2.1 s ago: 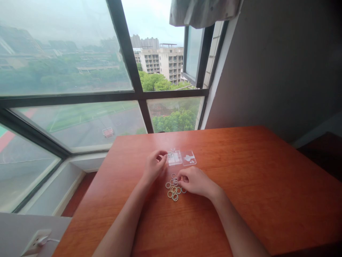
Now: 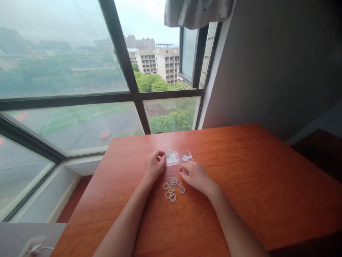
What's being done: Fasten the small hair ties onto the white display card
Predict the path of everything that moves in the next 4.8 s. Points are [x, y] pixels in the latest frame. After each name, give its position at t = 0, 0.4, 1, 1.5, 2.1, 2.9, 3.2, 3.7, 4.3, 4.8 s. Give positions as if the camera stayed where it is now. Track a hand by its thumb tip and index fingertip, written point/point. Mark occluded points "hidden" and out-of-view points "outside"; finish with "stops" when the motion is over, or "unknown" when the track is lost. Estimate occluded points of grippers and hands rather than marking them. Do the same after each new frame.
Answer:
pale green hair tie: [182, 189] [182, 189] [180, 184] [180, 165] [165, 154] hidden hidden hidden hidden hidden
left hand: [165, 156]/[166, 157] [162, 155]/[162, 156] [164, 156]/[165, 156] [179, 166]/[180, 167] [165, 154]/[165, 155] stops
right hand: [183, 173]/[181, 175] [184, 183]/[183, 185] [183, 181]/[180, 183] [182, 165]/[182, 166] [183, 168]/[181, 168] [174, 190]/[172, 191] [177, 195]/[173, 196] [178, 193]/[175, 195] stops

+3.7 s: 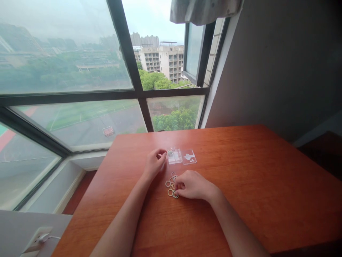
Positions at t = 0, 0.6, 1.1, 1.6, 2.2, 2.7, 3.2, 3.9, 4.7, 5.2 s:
pale green hair tie: [176, 195] [177, 195] [178, 196] [175, 195] [178, 176] [181, 164] [167, 153] hidden hidden hidden
left hand: [166, 154]/[167, 154] [166, 154]/[167, 154] [166, 154]/[167, 154] [166, 154]/[167, 154] [167, 154]/[168, 154] [181, 165]/[179, 167] [167, 153]/[167, 155] [167, 155]/[167, 155] stops
right hand: [180, 191]/[177, 193] [181, 191]/[178, 193] [181, 192]/[178, 194] [179, 192]/[175, 194] [180, 176]/[179, 177] [184, 163]/[184, 164] [184, 165]/[183, 166] [185, 170]/[184, 172] [180, 180]/[176, 180] [183, 188]/[179, 190]

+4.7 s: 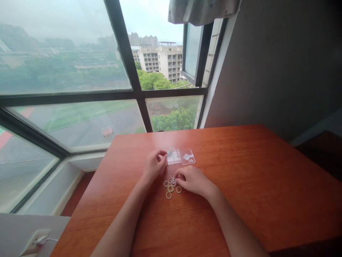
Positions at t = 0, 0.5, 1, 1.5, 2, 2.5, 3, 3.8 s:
pale yellow hair tie: [178, 189] [179, 191] [179, 176] [182, 165] [180, 163] [169, 157] hidden hidden
left hand: [166, 156]/[167, 155] [166, 156]/[167, 155] [166, 157]/[168, 155] [174, 160]/[174, 162] [179, 164]/[179, 167] [169, 157]/[169, 159] [167, 158]/[168, 159] [163, 158]/[164, 161]
right hand: [179, 180]/[176, 180] [182, 188]/[178, 190] [182, 175]/[180, 176] [184, 164]/[184, 165] [182, 164]/[182, 165] [183, 167]/[181, 168] [180, 170]/[179, 172] [172, 187]/[170, 188]

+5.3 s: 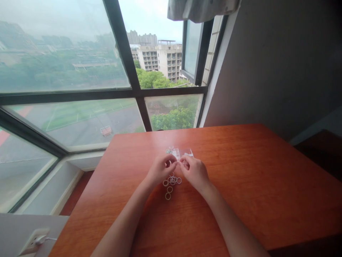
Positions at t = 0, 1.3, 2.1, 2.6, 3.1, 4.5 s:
yellow hair tie: [178, 163] [171, 160] hidden hidden hidden hidden
pale yellow hair tie: [170, 189] [171, 181] [178, 163] [168, 157] hidden hidden
left hand: [176, 163]/[176, 166] [168, 158]/[169, 159] [175, 165]/[177, 167] [167, 157]/[168, 159] stops
right hand: [181, 163]/[181, 164] [174, 179]/[173, 181] [181, 164]/[180, 164] [181, 164]/[180, 164] [181, 167]/[179, 167] [172, 190]/[170, 193]

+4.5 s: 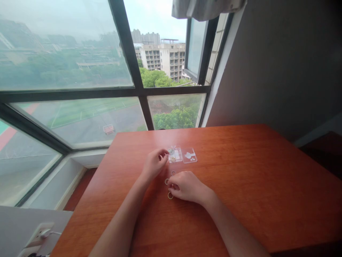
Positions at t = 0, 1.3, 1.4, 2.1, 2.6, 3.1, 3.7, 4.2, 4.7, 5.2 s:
pale yellow hair tie: [170, 195] [182, 162] [182, 162] [170, 157] hidden hidden hidden hidden hidden hidden
cream hair tie: [167, 181] [167, 181] [167, 181] [167, 181] [167, 181] [168, 183] [168, 183] [169, 182] [169, 177] [178, 160]
left hand: [167, 156]/[169, 155] [180, 163]/[182, 164] [181, 163]/[182, 164] [169, 156]/[170, 157] [169, 156]/[170, 157] [168, 155]/[169, 156] [168, 155]/[169, 156] [168, 155]/[169, 156] [168, 155]/[169, 157] [176, 161]/[178, 160]
right hand: [173, 188]/[172, 192] [185, 162]/[185, 162] [185, 162]/[184, 162] [183, 165]/[181, 165] [182, 168]/[179, 170] [171, 185]/[169, 186] [171, 183]/[171, 185] [172, 184]/[171, 187] [173, 179]/[171, 180] [179, 162]/[179, 165]

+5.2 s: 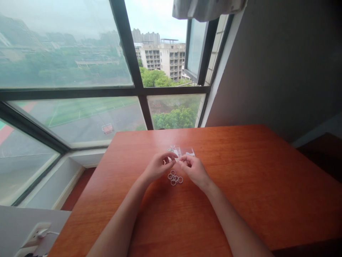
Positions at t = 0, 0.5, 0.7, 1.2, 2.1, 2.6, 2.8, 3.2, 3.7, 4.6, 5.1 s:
cream hair tie: [177, 160] [176, 159] [170, 155] hidden hidden hidden hidden hidden hidden hidden hidden
pale lavender hair tie: [176, 178] [176, 178] [176, 178] [176, 178] [175, 177] [181, 165] [183, 160] [181, 160] [174, 154] hidden hidden
left hand: [176, 161]/[177, 160] [175, 158]/[175, 160] [169, 155]/[169, 156] [167, 155]/[168, 156] [167, 156]/[169, 157] [168, 157]/[171, 157] [172, 158]/[174, 159] [179, 161]/[180, 163] [174, 155]/[175, 155] [166, 154]/[169, 153] [166, 154]/[169, 153]
right hand: [179, 162]/[179, 164] [181, 159]/[181, 161] [182, 159]/[183, 161] [185, 163]/[183, 164] [178, 178]/[176, 178] [181, 166]/[180, 167] [184, 161]/[183, 162] [184, 160]/[183, 161] [186, 161]/[185, 163] [175, 177]/[175, 177] [175, 178]/[176, 180]

